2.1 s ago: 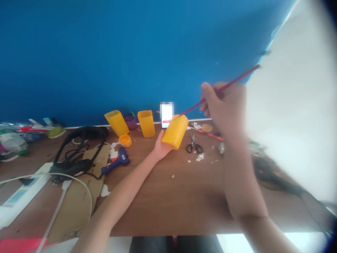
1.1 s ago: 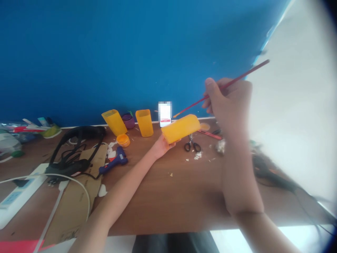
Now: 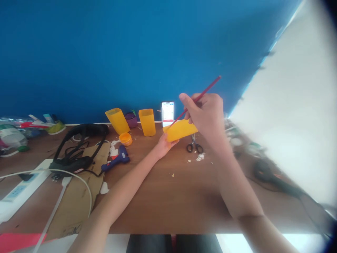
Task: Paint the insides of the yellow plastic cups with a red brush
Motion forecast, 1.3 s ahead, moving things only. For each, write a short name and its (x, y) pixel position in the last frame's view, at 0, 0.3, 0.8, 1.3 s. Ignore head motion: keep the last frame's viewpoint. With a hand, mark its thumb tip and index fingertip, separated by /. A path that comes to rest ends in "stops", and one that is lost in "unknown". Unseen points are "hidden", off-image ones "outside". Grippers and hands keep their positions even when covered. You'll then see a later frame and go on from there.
red paintbrush: (194, 103) (195, 101) (225, 92) (210, 98)
right hand: (181, 94)/(189, 114) (184, 94)/(192, 113) (212, 84)/(213, 105) (195, 94)/(198, 108)

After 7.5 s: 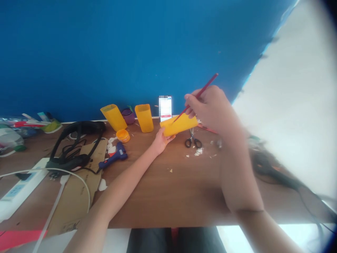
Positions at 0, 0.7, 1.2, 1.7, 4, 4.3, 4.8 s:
red paintbrush: (195, 98) hidden hidden (196, 102) (199, 104) (206, 102) (229, 94)
left hand: (165, 126)/(168, 124) (166, 128)/(169, 126) (167, 128)/(168, 126) (171, 130)/(171, 126) (166, 127)/(170, 126) stops

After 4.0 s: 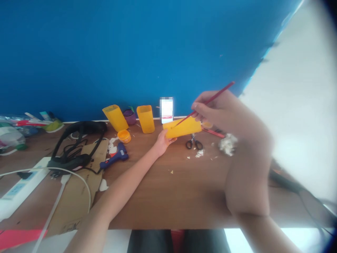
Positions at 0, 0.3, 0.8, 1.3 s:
red paintbrush: (203, 105) (209, 103) (232, 96) (196, 105)
right hand: (194, 105)/(194, 112) (203, 105)/(202, 111) (224, 102)/(221, 112) (193, 105)/(189, 115)

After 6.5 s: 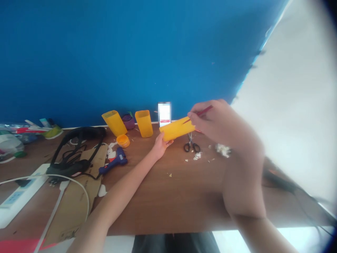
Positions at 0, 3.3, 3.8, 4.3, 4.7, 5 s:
yellow plastic cup: (178, 129) (178, 128) (177, 128) (177, 129) (173, 129) (172, 133)
red paintbrush: (196, 116) hidden hidden hidden (208, 130) (210, 140)
left hand: (164, 131)/(167, 129) (165, 131)/(168, 129) (164, 131)/(167, 129) (165, 131)/(166, 130) (160, 132)/(162, 130) (160, 134)/(160, 134)

